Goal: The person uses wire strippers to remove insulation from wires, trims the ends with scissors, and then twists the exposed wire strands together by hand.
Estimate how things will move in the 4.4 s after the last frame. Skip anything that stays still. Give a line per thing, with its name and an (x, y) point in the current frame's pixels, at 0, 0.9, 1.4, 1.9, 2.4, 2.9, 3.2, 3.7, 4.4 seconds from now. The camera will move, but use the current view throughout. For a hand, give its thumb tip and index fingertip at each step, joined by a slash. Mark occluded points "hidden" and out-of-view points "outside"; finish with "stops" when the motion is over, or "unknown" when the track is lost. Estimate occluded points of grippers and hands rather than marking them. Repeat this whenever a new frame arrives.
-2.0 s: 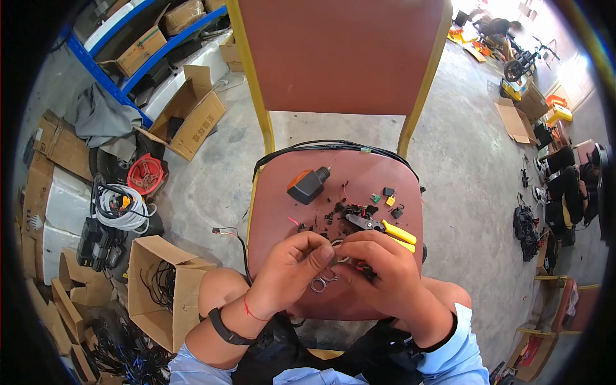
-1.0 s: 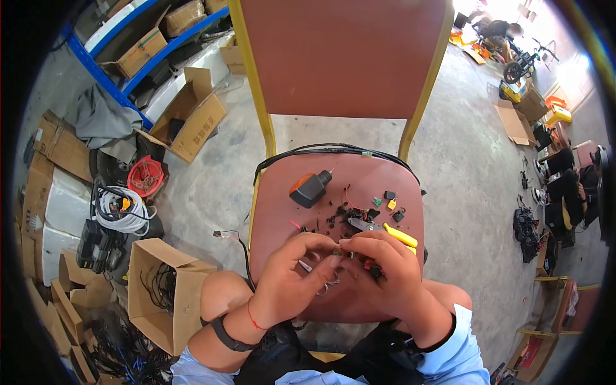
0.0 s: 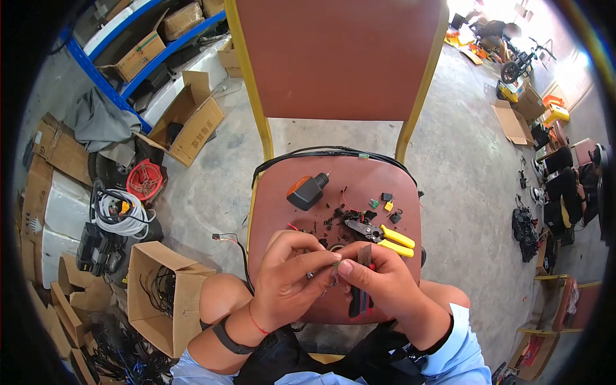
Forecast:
red and black utility knife: (362, 284) (357, 292) (373, 308) (377, 301) (382, 293) (377, 291) (376, 296) (369, 298) (369, 289)
small green connector: (338, 263) (335, 261) (346, 271) (354, 284) (361, 288) (356, 283) (355, 289) (356, 292) (355, 285)
left hand: (334, 272)/(338, 254) (338, 268)/(336, 255) (341, 279)/(340, 269) (348, 293)/(351, 284) (364, 301)/(366, 282) (355, 294)/(349, 291) (351, 295)/(348, 294) (350, 300)/(353, 292) (351, 296)/(360, 285)
right hand: (341, 265)/(328, 260) (340, 261)/(332, 255) (353, 278)/(353, 263) (360, 291)/(363, 282) (369, 295)/(374, 284) (364, 294)/(365, 283) (362, 300)/(360, 284) (360, 303)/(366, 291) (358, 299)/(358, 285)

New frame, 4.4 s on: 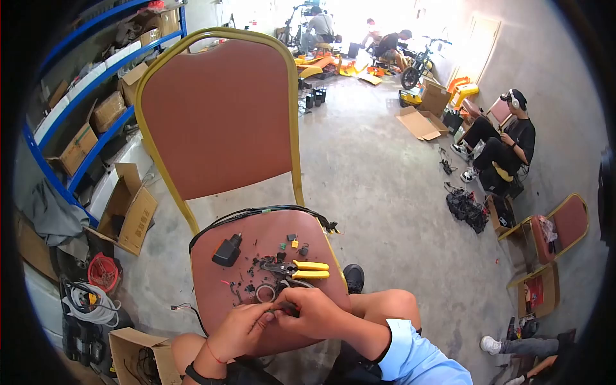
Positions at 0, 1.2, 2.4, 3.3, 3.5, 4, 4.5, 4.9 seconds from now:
red and black utility knife: (289, 309) (315, 278) (248, 288) stops
small silver scissors: (259, 318) (259, 318) (247, 311) (247, 321) (249, 315) (243, 303) (246, 306) (255, 307)
small green connector: (271, 307) hidden (220, 280) (229, 284) (213, 279) (225, 284) (230, 291) (237, 296)
left hand: (271, 316)/(277, 307) (252, 300)/(252, 303) (220, 283)/(230, 290) (228, 287)/(236, 292) (212, 281)/(224, 283) (219, 287)/(240, 292) (230, 294)/(243, 287) (240, 300)/(242, 294)
right hand: (277, 317)/(275, 307) (324, 276)/(316, 249) (260, 322)/(260, 316) (260, 322)/(261, 316) (259, 320)/(262, 308) (247, 314)/(237, 300) (246, 316)/(234, 303) (256, 327)/(252, 296)

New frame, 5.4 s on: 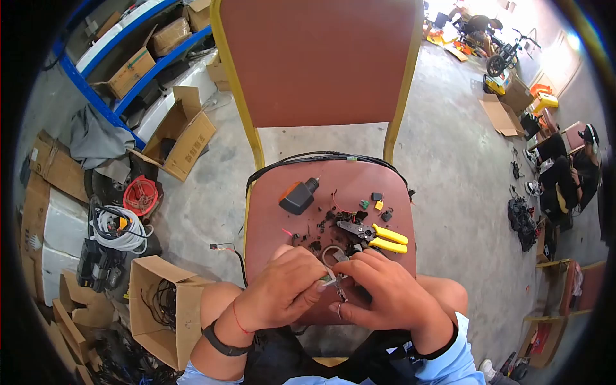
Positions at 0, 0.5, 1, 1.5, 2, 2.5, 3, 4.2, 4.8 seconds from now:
small silver scissors: (338, 286) (338, 291) (339, 291) (340, 293) (340, 294) (339, 299) (340, 302) (345, 295) (353, 291)
small green connector: (324, 280) (326, 281) (322, 281) (323, 285) (324, 282) (325, 287) (323, 291) (327, 284) (337, 277)
left hand: (325, 288)/(327, 275) (326, 290)/(324, 282) (324, 289)/(319, 286) (323, 293)/(322, 291) (327, 290)/(325, 286) (325, 298)/(325, 294) (324, 301)/(318, 302) (324, 295)/(323, 298) (334, 287)/(336, 294)
right hand: (338, 308)/(335, 272) (338, 309)/(336, 275) (338, 306)/(339, 282) (341, 309)/(337, 281) (336, 313)/(334, 273) (334, 320)/(331, 282) (341, 322)/(340, 295) (344, 317)/(343, 292) (352, 312)/(354, 293)

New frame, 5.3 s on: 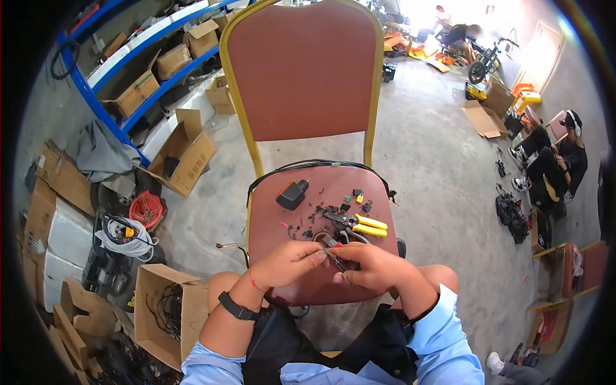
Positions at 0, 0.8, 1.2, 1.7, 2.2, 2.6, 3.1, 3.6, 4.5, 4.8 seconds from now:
small silver scissors: (338, 264) (334, 267) (319, 261) (307, 222) (318, 212) (307, 214) (308, 216) (309, 219) (313, 223) (315, 225)
small green connector: (324, 251) (320, 259) (306, 245) (290, 215) (301, 208) (293, 210) (295, 215) (294, 217) (295, 223) (297, 222)
left hand: (325, 256)/(325, 265) (319, 264)/(320, 273) (300, 247)/(304, 246) (289, 217)/(290, 215) (299, 208)/(299, 207) (291, 214)/(291, 211) (290, 217)/(295, 212) (291, 217)/(297, 215) (299, 227)/(300, 223) (300, 227)/(301, 224)
right hand: (336, 279)/(328, 252) (333, 284)/(336, 273) (313, 276)/(320, 266) (308, 244)/(313, 224) (322, 228)/(324, 214) (314, 229)/(310, 212) (317, 233)/(310, 208) (320, 236)/(315, 214) (319, 241)/(314, 218) (320, 242)/(318, 222)

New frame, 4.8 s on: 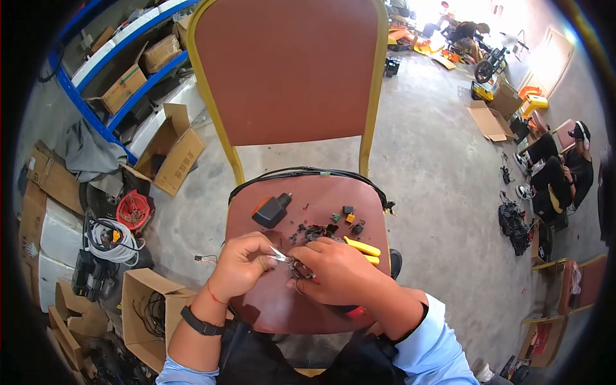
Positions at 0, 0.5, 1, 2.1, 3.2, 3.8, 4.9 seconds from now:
small green connector: (270, 255) (270, 256) (269, 255) (270, 257) (270, 256) (271, 255) (273, 242)
left hand: (274, 260)/(275, 257) (273, 262)/(275, 259) (273, 262)/(274, 257) (272, 262)/(274, 259) (273, 261)/(273, 256) (268, 259)/(271, 255) (271, 248)/(273, 240)
right hand: (295, 284)/(295, 259) (305, 277)/(300, 260) (298, 280)/(294, 256) (305, 277)/(296, 259) (298, 278)/(294, 256) (300, 276)/(298, 258) (303, 270)/(304, 252)

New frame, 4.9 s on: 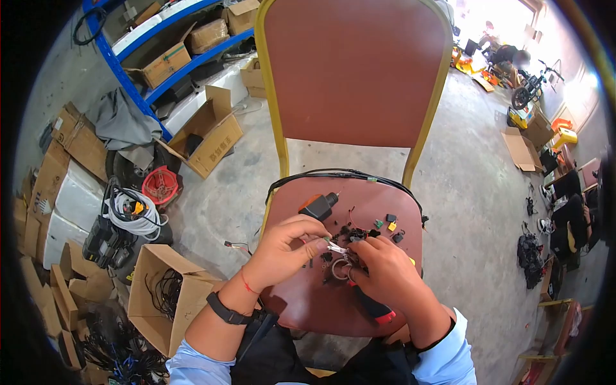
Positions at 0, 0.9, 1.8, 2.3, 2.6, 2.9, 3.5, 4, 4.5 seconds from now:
small silver scissors: (345, 252) (353, 242) (345, 243) (340, 252) (340, 254) (340, 255) (344, 262) (349, 262) (346, 271)
small green connector: (326, 240) (322, 226) (325, 231) (324, 236) (325, 241) (323, 240) (323, 252) (333, 251) (328, 258)
left hand: (324, 245)/(326, 237) (321, 233)/(320, 225) (324, 235)/(327, 230) (319, 236)/(322, 236) (320, 244)/(323, 239) (318, 241)/(318, 240) (321, 251)/(322, 248) (331, 259)/(334, 246) (327, 261)/(333, 257)
right hand: (349, 270)/(353, 253) (354, 262)/(358, 241) (347, 269)/(356, 248) (341, 277)/(353, 258) (340, 279)/(352, 260) (343, 279)/(352, 260) (353, 278)/(360, 268) (360, 277)/(366, 273) (356, 294)/(358, 281)

